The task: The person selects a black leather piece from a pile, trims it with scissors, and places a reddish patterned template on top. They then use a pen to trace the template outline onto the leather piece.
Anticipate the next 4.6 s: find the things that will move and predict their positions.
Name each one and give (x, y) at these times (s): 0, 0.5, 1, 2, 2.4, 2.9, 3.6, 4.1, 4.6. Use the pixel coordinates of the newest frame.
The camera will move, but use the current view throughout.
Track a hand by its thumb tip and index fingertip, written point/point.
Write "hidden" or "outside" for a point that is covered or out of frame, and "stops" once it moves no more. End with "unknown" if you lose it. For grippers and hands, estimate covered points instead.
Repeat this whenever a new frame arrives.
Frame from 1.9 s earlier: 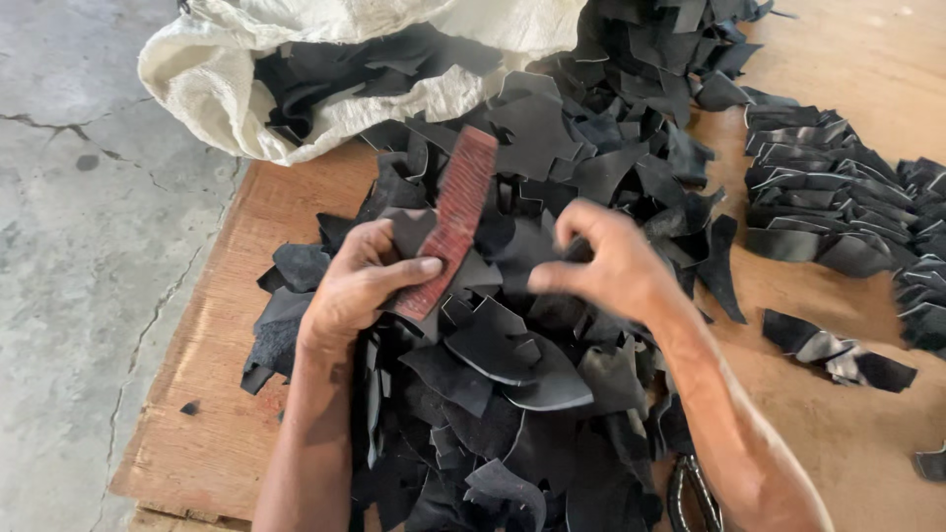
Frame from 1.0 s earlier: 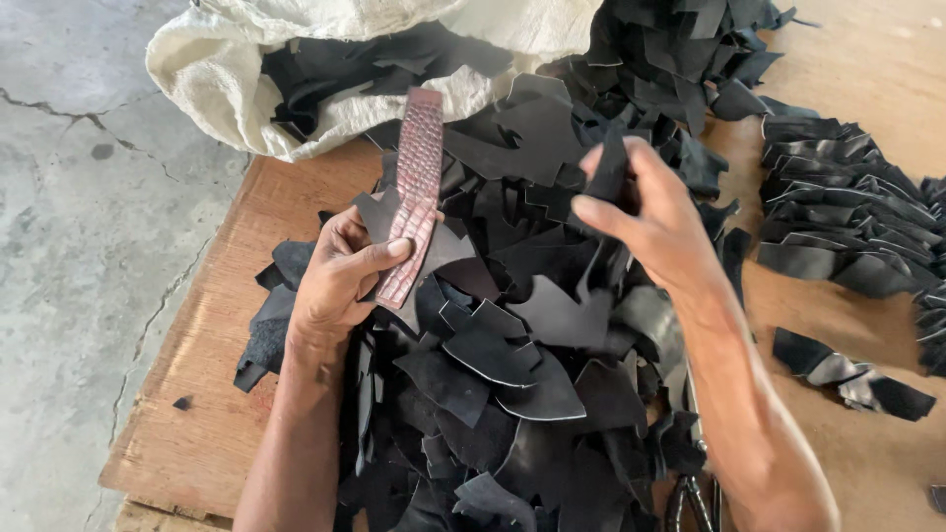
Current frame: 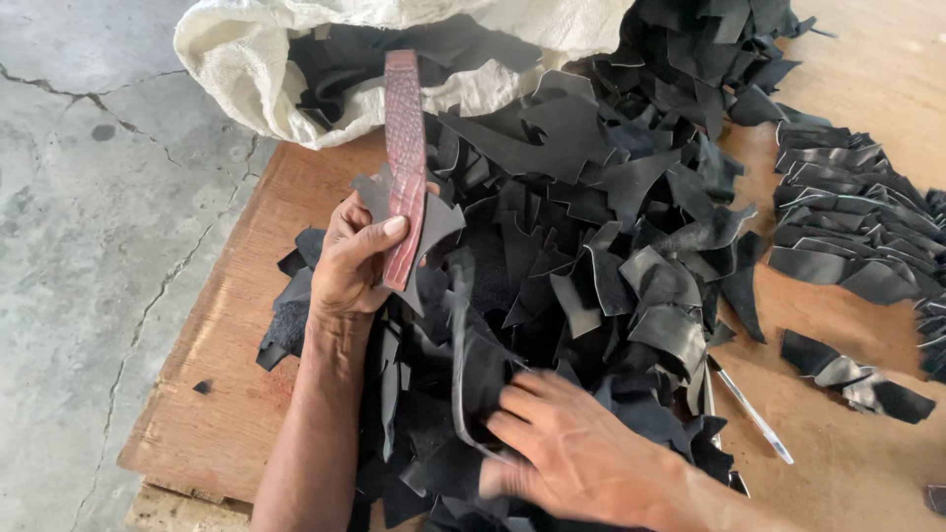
reddish patterned template with black leather backing piece: (405, 177) (452, 194) (474, 203) (452, 145) (436, 130) (428, 111) (414, 120) (419, 112) (427, 105)
dark maroon leather piece: (480, 377) (539, 372) stops
rectangular black leather scrap: hidden hidden hidden hidden hidden hidden (563, 129) (617, 105) hidden
left hand: (401, 222)/(416, 189) (444, 237)/(455, 209) (467, 249)/(476, 214) (446, 192)/(454, 161) (431, 176)/(442, 147) (421, 155)/(432, 127) (409, 161)/(416, 135) (414, 156)/(420, 128) (421, 147)/(431, 123)
right hand: (501, 473)/(502, 426) (544, 319)/(514, 249) (530, 266)/(587, 212) (579, 403)/(577, 367) (692, 250)/(680, 225) (669, 161)/(688, 135) (579, 150)/(584, 161) (639, 140)/(609, 140) (513, 275)/(500, 206)

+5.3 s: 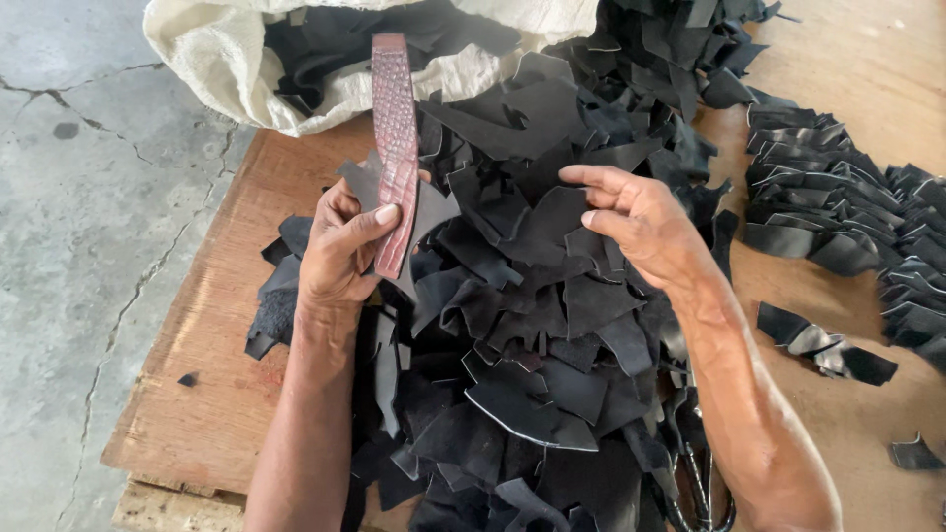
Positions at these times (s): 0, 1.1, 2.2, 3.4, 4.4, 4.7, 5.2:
reddish patterned template with black leather backing piece: (398, 163) (383, 170) (380, 134) (399, 132) (411, 133) (408, 134) (400, 128)
dark maroon leather piece: hidden (460, 279) (460, 279) (460, 279) (533, 157) (486, 145) (486, 145)
small black leather scrap: hidden (555, 177) (588, 177) hidden hidden hidden hidden
left hand: (394, 212)/(402, 180) (381, 218)/(384, 179) (378, 179)/(386, 150) (393, 182)/(398, 148) (405, 178)/(408, 143) (400, 180)/(409, 147) (394, 176)/(401, 145)
right hand: (581, 220)/(562, 172) (542, 222)/(538, 207) (592, 195)/(585, 168) (590, 232)/(588, 171) (592, 224)/(622, 179) (580, 363)/(578, 335) (568, 311)/(555, 285)

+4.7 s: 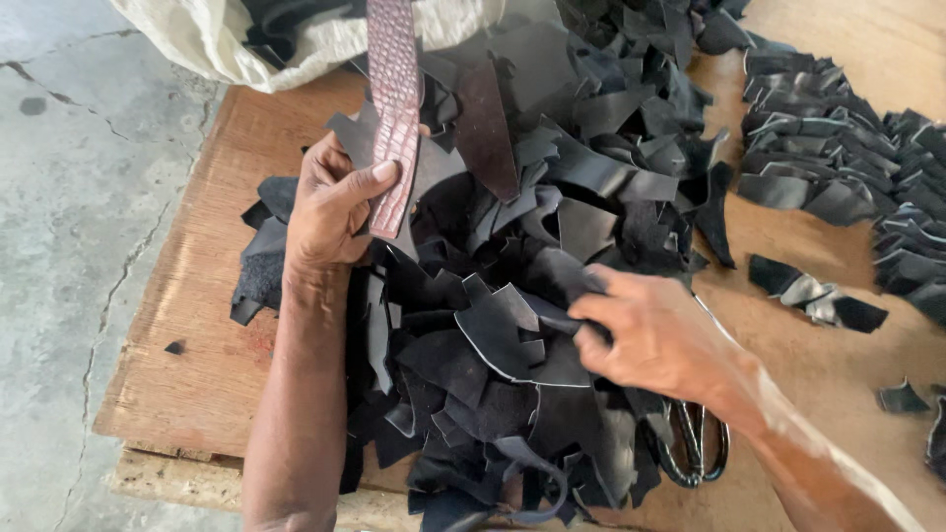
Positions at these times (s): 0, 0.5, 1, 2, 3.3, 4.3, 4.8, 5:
reddish patterned template with black leather backing piece: (396, 121) (388, 114) (393, 115) (489, 262) (482, 246) (482, 248) (462, 182) (459, 181)
large irregular black leather piece: hidden hidden (563, 239) (565, 225) (596, 185) (590, 224) (538, 184) (541, 179)
left hand: (391, 170)/(398, 135) (384, 166)/(389, 132) (388, 165)/(398, 129) (461, 290)/(495, 257) (455, 280)/(496, 218) (454, 276)/(482, 234) (448, 220)/(452, 187) (447, 220)/(447, 190)
right hand: (579, 348)/(577, 319) (567, 296)/(553, 271) (566, 266)/(533, 189) (594, 240)/(544, 209) (588, 205)/(588, 196) (565, 239)/(539, 224) (675, 251)/(577, 123) (524, 248)/(583, 123)

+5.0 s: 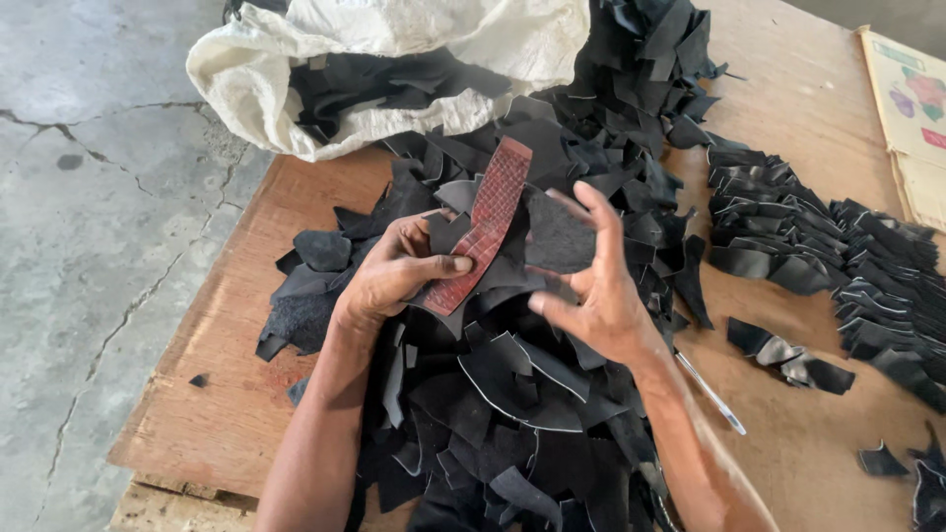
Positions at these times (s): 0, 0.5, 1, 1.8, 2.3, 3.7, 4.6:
reddish patterned template with black leather backing piece: (480, 236) (492, 260) (495, 265) (483, 248) (467, 231) (481, 273) (486, 280)
large irregular black leather piece: (550, 236) (576, 226) (579, 216) (600, 322) (513, 428) stops
long jagged black leather piece: hidden hidden hidden hidden (530, 279) (574, 249) (543, 290)
left hand: (468, 268)/(470, 243) (475, 289)/(483, 264) (476, 288)/(488, 249) (472, 274)/(466, 217) (459, 260)/(446, 210) (463, 310)/(483, 238) (472, 308)/(489, 259)
right hand: (535, 295)/(585, 193) (622, 217)/(605, 201) (620, 212)/(592, 210) (646, 302)/(642, 293) (625, 273)/(619, 257) (576, 232)/(574, 201) (561, 264)/(544, 224)

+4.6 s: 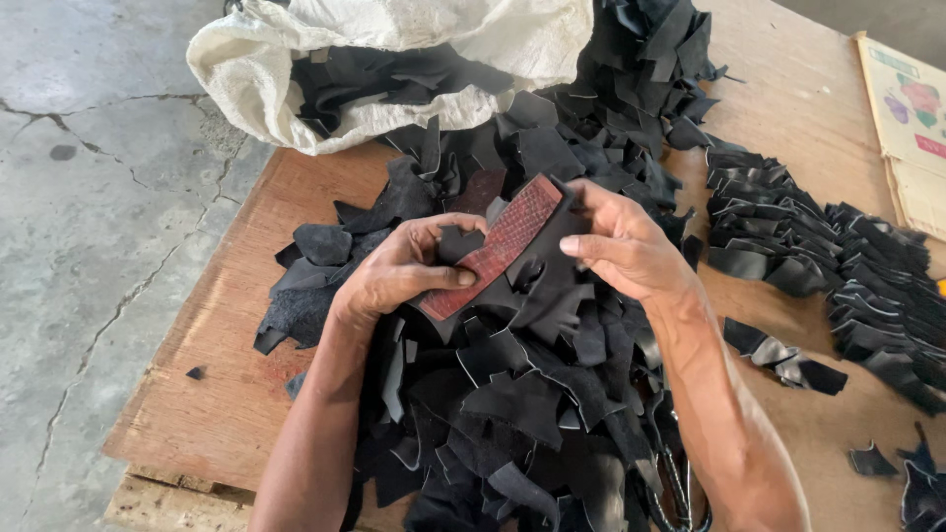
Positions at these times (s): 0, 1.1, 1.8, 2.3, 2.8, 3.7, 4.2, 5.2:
right hand: (563, 242)/(547, 204) (590, 218)/(542, 204) (545, 259)/(533, 212) (538, 242)/(532, 214) (532, 248)/(535, 213) (530, 249)/(525, 203) (557, 251)/(537, 196) (565, 247)/(543, 201)

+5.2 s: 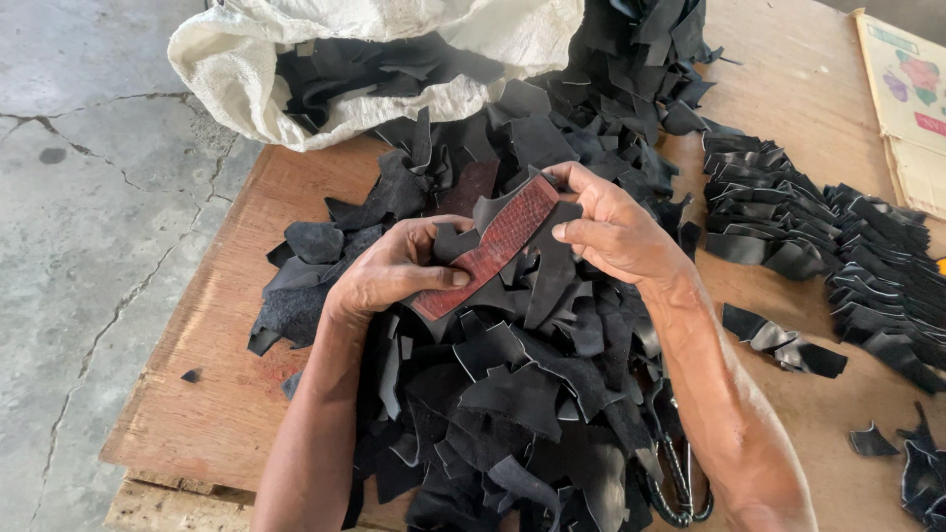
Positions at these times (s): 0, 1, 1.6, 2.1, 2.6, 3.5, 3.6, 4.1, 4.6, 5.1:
reddish patterned template with black leather backing piece: (482, 257) (374, 159) (373, 156) (379, 162) (398, 173) (393, 171) (389, 170) (422, 200) (436, 207) (443, 214)
dark maroon leather piece: (470, 189) (470, 189) (506, 290) (504, 347) hidden hidden hidden hidden hidden hidden
long jagged black leather piece: (544, 254) (524, 338) (524, 338) hidden hidden hidden hidden hidden hidden hidden
curved black leather scrap: hidden hidden hidden hidden hidden (492, 234) (490, 235) (531, 284) hidden hidden
left hand: (465, 278)/(482, 231) (375, 203)/(376, 147) (372, 201)/(372, 147) (376, 201)/(379, 146) (392, 216)/(397, 166) (388, 217)/(396, 161) (382, 214)/(390, 158) (411, 238)/(421, 186) (422, 246)/(431, 188) (427, 255)/(438, 198)
right hand: (557, 230)/(534, 185) (555, 252)/(547, 204) (563, 312)/(542, 306) (481, 265)/(475, 211) (498, 447)/(474, 414) (509, 247)/(480, 219) (530, 261)/(497, 265) (552, 294)/(549, 261) (487, 265)/(526, 190) (579, 280)/(580, 230)

